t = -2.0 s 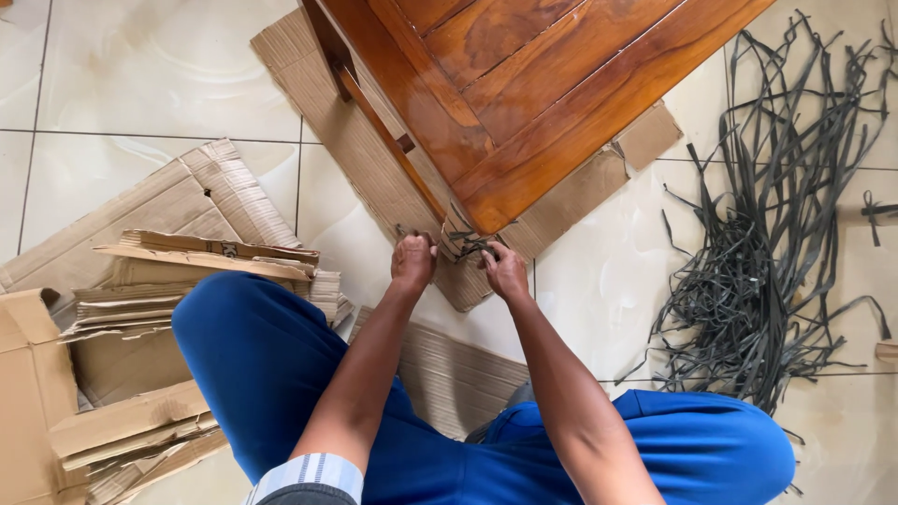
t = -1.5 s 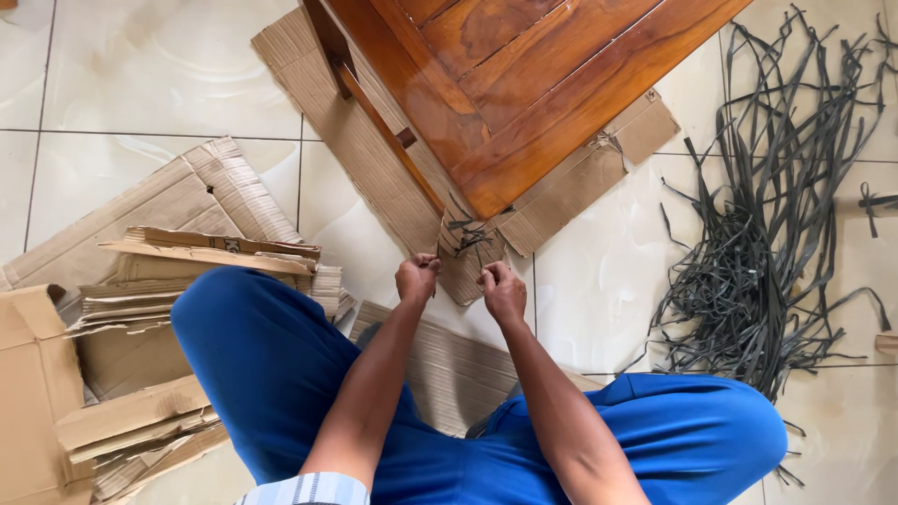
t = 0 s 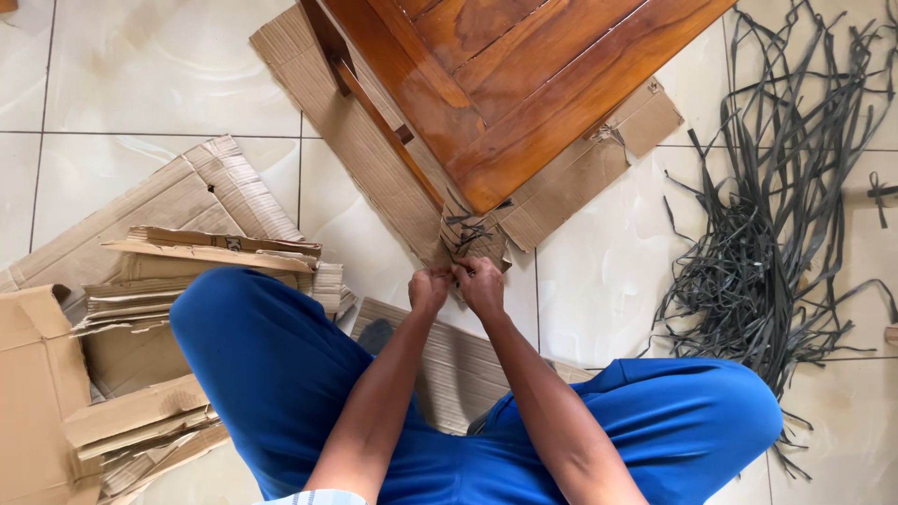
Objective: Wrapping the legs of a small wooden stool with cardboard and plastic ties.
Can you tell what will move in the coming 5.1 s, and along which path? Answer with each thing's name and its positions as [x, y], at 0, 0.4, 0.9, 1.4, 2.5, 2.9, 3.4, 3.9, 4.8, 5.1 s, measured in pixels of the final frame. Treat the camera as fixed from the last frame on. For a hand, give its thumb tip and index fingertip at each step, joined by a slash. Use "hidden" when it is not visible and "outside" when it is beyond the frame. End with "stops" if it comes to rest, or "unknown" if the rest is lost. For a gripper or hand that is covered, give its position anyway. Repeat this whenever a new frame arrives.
left hand: [452, 271]/[447, 272] [449, 275]/[448, 273] [445, 265]/[438, 265] [425, 254]/[441, 261] [448, 267]/[447, 262] [444, 265]/[441, 261] [433, 264]/[431, 262] [433, 264]/[429, 262] [460, 275]/[456, 271] [460, 274]/[455, 270]
right hand: [455, 265]/[459, 259] [459, 266]/[460, 262] [458, 269]/[452, 263] [455, 271]/[456, 267] [457, 269]/[456, 263] [465, 264]/[469, 260] [473, 258]/[475, 259] [476, 261]/[480, 260] [461, 275]/[460, 278] [460, 276]/[457, 281]

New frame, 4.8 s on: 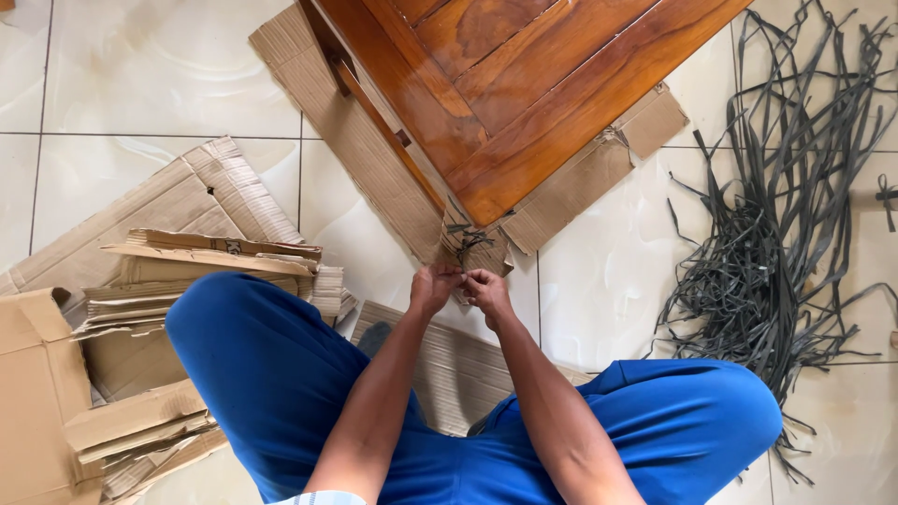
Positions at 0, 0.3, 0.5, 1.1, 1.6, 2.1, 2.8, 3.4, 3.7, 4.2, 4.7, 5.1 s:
left hand: [463, 276]/[458, 272] [462, 275]/[457, 271] [460, 277]/[457, 271] [450, 273]/[455, 272] [453, 273]/[446, 271] [452, 263]/[456, 263] [451, 262]/[455, 264] [453, 261]/[456, 263] [451, 262]/[459, 264] [452, 259]/[457, 264] [457, 267]/[455, 264] [453, 269]/[455, 262]
right hand: [463, 276]/[462, 279] [462, 277]/[459, 282] [469, 273]/[466, 271] [463, 266]/[467, 262] [464, 273]/[459, 265] [464, 272]/[462, 264] [460, 273]/[459, 266] [463, 272]/[463, 266] [466, 265]/[470, 260] [465, 269]/[460, 260] stops

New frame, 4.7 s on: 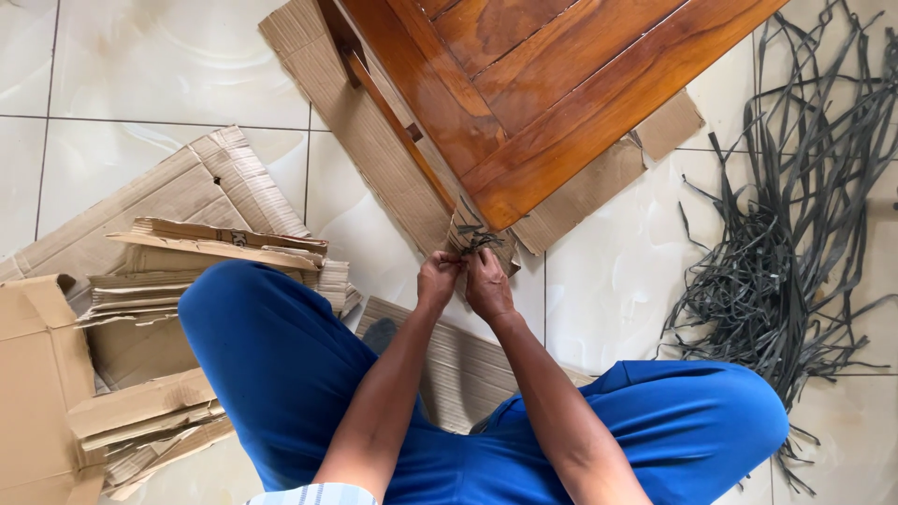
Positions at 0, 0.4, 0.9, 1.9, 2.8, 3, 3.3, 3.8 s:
right hand: [470, 268]/[465, 258] [470, 271]/[464, 258] [468, 265]/[466, 259] [463, 263]/[459, 266] [465, 268]/[464, 266] [465, 272]/[463, 269] [463, 274]/[460, 274] [461, 275]/[457, 274]

